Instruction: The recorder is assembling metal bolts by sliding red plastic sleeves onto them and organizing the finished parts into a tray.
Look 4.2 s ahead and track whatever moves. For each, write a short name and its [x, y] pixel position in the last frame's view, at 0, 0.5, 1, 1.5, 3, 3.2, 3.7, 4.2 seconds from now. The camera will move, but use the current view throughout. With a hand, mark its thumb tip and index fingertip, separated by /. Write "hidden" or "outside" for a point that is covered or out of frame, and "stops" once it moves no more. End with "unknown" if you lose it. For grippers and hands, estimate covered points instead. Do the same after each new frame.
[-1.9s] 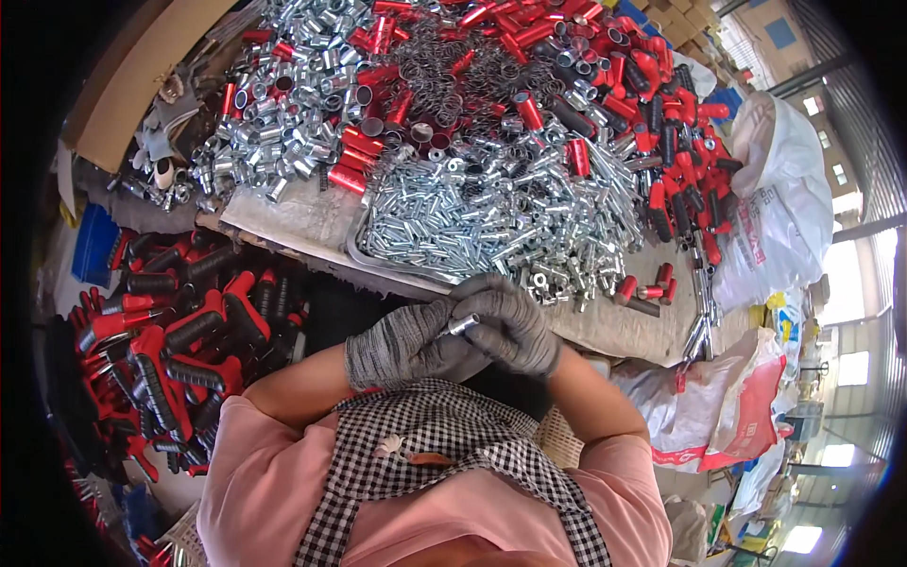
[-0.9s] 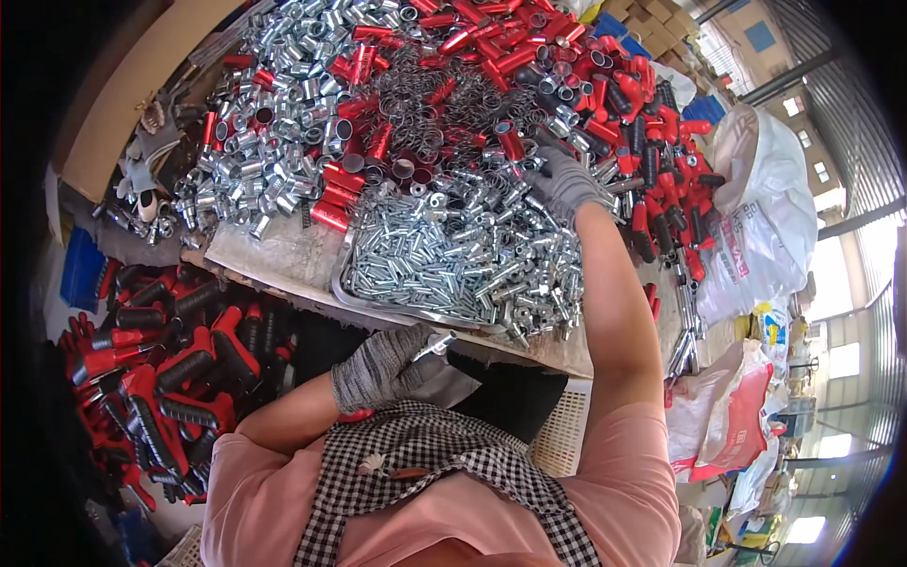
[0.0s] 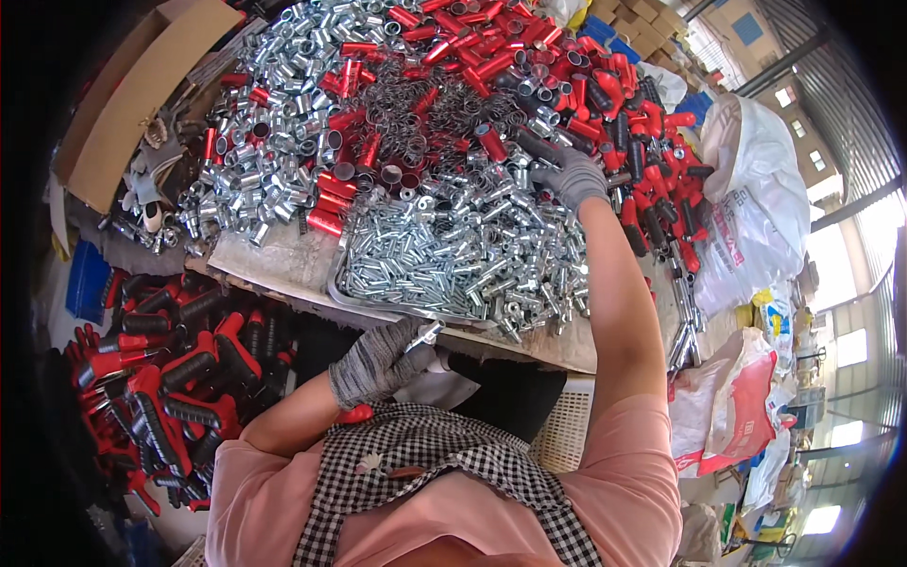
steel tool with red pistol grip: [383, 377] [385, 387] [389, 396] [369, 402] [405, 386] [430, 372] [464, 380] [463, 390]
wide silver threaded collar: hidden [542, 172] [453, 375] [447, 372] [293, 367] [352, 354] hidden hidden
left hand: [426, 359]/[432, 331] [430, 372]/[435, 334] [449, 396]/[456, 365] [441, 403]/[442, 372] [341, 393]/[359, 389] [411, 365]/[416, 357] [462, 350]/[476, 348] [457, 352]/[476, 349]
right hand: [540, 173]/[555, 153] [532, 182]/[536, 167] [455, 390]/[452, 359] [473, 393]/[472, 323] [476, 392]/[429, 376] [521, 392]/[484, 380] [473, 386]/[462, 380] [456, 377]/[458, 365]

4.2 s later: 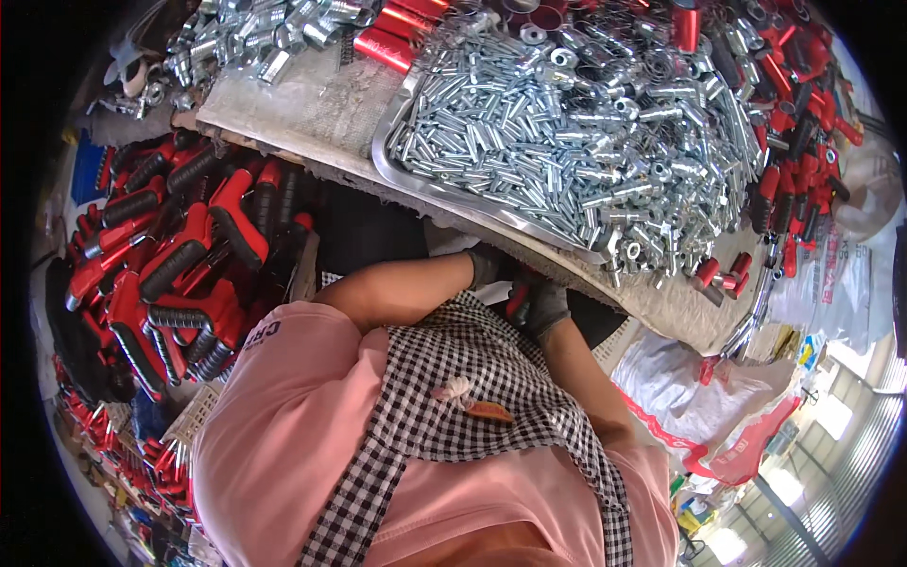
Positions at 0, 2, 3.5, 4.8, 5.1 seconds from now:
steel tool with red pistol grip: [516, 286] [611, 438] [526, 351] hidden hidden
slim steel piston rod: hidden hidden hidden [771, 124] [780, 280]
left hand: [520, 236]/[542, 237] [626, 410]/[667, 371] [593, 218]/[617, 201] [565, 241]/[584, 224] [573, 213]/[602, 197]
right hand: [510, 262]/[515, 247] [595, 464]/[567, 424] [566, 302]/[570, 297] [766, 121]/[776, 122] [799, 291]/[773, 263]

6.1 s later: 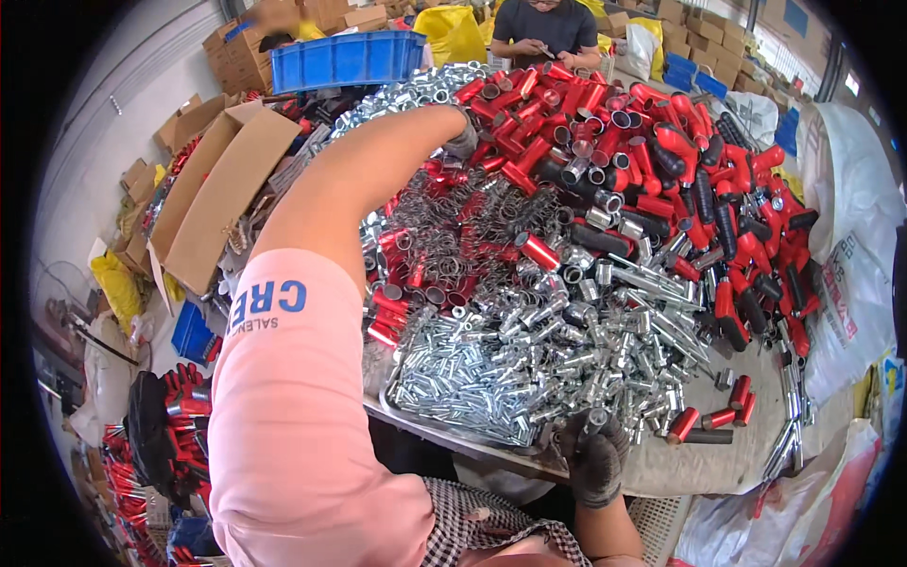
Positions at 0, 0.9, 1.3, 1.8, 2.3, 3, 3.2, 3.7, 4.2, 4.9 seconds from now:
slim steel piston rod: [590, 431] [539, 458] [581, 479] [632, 501] [596, 490] [554, 522] [541, 515] [589, 510] [624, 505] [671, 453]
narrow steel inner tube: hidden [492, 423] [493, 485] [657, 455] [573, 458] [530, 506] [524, 505] [573, 485] [618, 483] [670, 436]
small stepped steel nozzle: hidden hidden hidden hidden [462, 332] [499, 485] [501, 496] [563, 457] [616, 458] [669, 415]
left hand: [439, 142]/[441, 149] [466, 412]/[486, 390] [493, 521]/[501, 492] [547, 357]/[538, 322] [479, 352]/[486, 325] [497, 503]/[529, 480] [510, 517]/[539, 495] [569, 331]/[572, 311] [539, 324]/[545, 317] [507, 477]/[515, 470]
right hand: [594, 435]/[575, 424] [537, 476]/[542, 448] [473, 507]/[510, 456] [657, 480]/[636, 462] [580, 496]/[600, 460] [539, 518]/[552, 496] [515, 510]/[532, 477] [569, 513]/[584, 494] [607, 508]/[624, 491] [657, 451]/[671, 440]

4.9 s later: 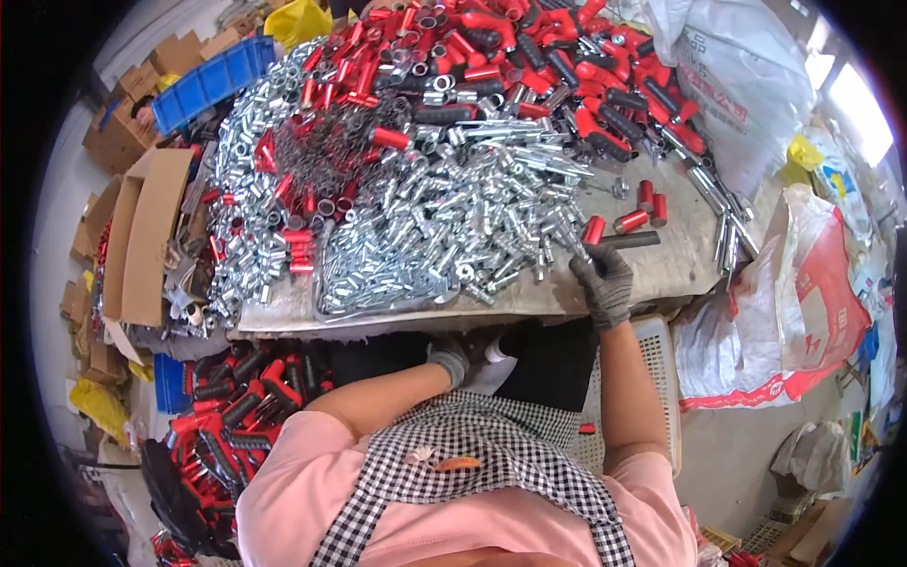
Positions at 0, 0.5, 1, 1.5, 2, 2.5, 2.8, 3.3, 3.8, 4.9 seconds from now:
slim steel piston rod: [587, 259] [582, 264] [581, 262] [561, 294] [476, 378] hidden hidden hidden hidden hidden
narrow steel inner tube: [575, 245] [569, 250] [569, 245] [538, 273] hidden hidden hidden hidden hidden hidden
small stepped steel nozzle: [563, 227] [557, 233] [556, 227] [513, 247] hidden hidden hidden hidden hidden hidden
long slotted steel barrel: hidden hidden hidden [469, 188] [422, 370] [418, 369] [429, 341] [432, 350] [431, 366] [443, 377]
left hand: [476, 376]/[479, 367] [566, 134]/[553, 113] [565, 86]/[554, 76] [457, 166]/[450, 151] [382, 356]/[393, 357] [400, 355]/[400, 343] [369, 252]/[360, 232] [406, 347]/[405, 337] [411, 338]/[407, 335] [426, 392]/[429, 379]
right hand: [570, 262]/[580, 250] [570, 270]/[581, 252] [568, 269]/[580, 252] [554, 303]/[562, 283] [457, 400]/[462, 367] [425, 393]/[427, 360] [435, 363]/[448, 339] [441, 371]/[445, 341] [436, 384]/[439, 345] [448, 394]/[449, 358]

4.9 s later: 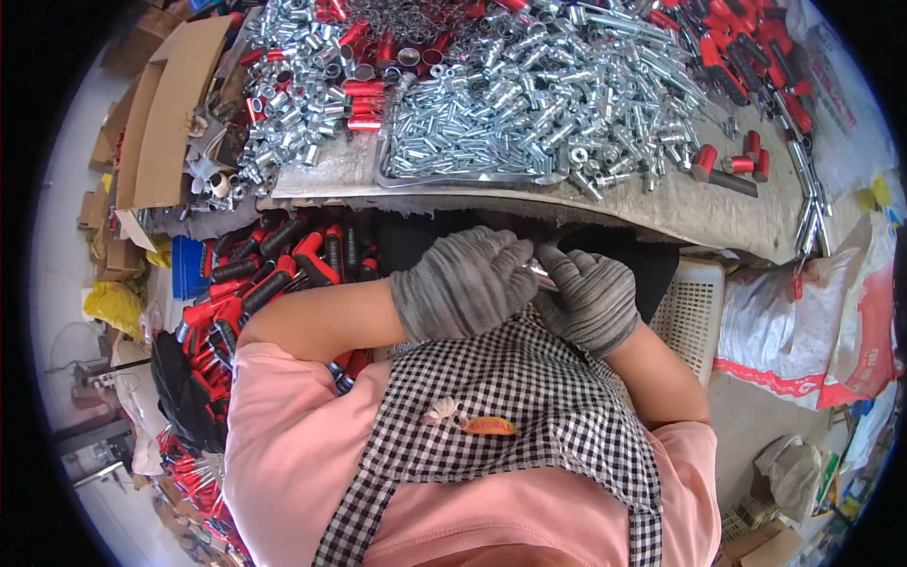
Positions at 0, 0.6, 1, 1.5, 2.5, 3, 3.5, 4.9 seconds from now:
long slotted steel barrel: [536, 274] [526, 277] [513, 287] [507, 284] [493, 235] [503, 215] [511, 249] [460, 238]
red sleeve with white lettering: hidden hidden hidden hidden [361, 87] [399, 123] [483, 201] [469, 192]
left hand: [516, 288]/[521, 273] [514, 289]/[503, 265] [492, 312]/[487, 281] [488, 298]/[483, 259] [370, 85]/[351, 62] [385, 136]/[398, 126] [472, 208]/[485, 162] [484, 218]/[493, 219]
right hand: [533, 294]/[546, 251] [529, 291]/[534, 252] [520, 304]/[521, 263] [519, 296]/[513, 255] [527, 286]/[523, 237] [539, 272]/[514, 243] [531, 288]/[500, 253] [585, 46]/[610, 44]

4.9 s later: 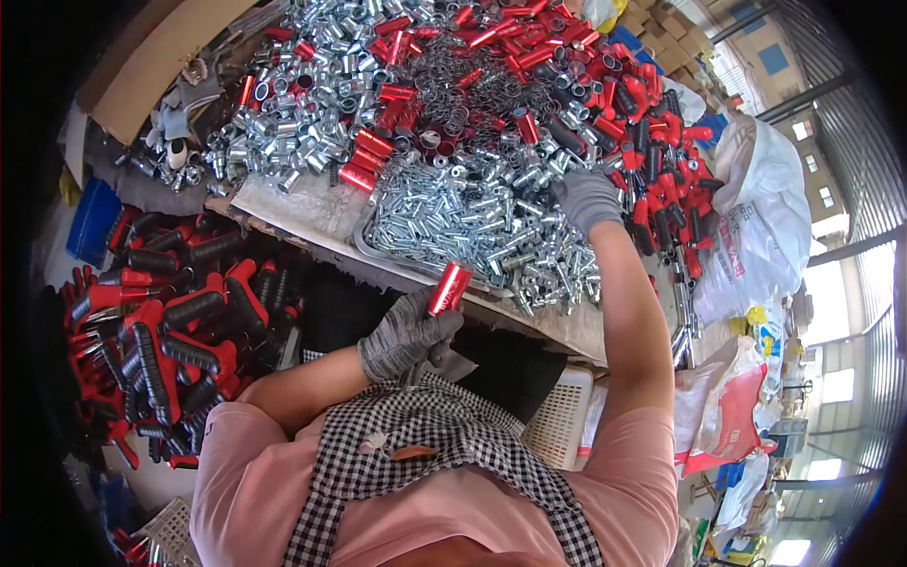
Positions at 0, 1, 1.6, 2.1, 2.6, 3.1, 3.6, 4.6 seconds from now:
red sleeve with white lettering: [449, 289] [448, 276] [443, 282] [437, 284] [429, 282] [437, 288] [442, 290] [476, 321]
dark coil spring: hidden hidden hidden hidden hidden hidden [563, 215] [528, 306]
left hand: [461, 316]/[459, 316] [460, 303]/[452, 301] [457, 309]/[453, 308] [455, 311]/[445, 313] [444, 307]/[438, 298] [452, 314]/[446, 306] [457, 318]/[451, 307] [480, 344]/[493, 309]
right hand: [557, 187]/[574, 190] [572, 180]/[583, 186] [555, 200]/[562, 180] [585, 183]/[587, 179] [449, 363]/[451, 338] [559, 246]/[566, 226] [556, 213]/[565, 205] [565, 299]/[570, 247]

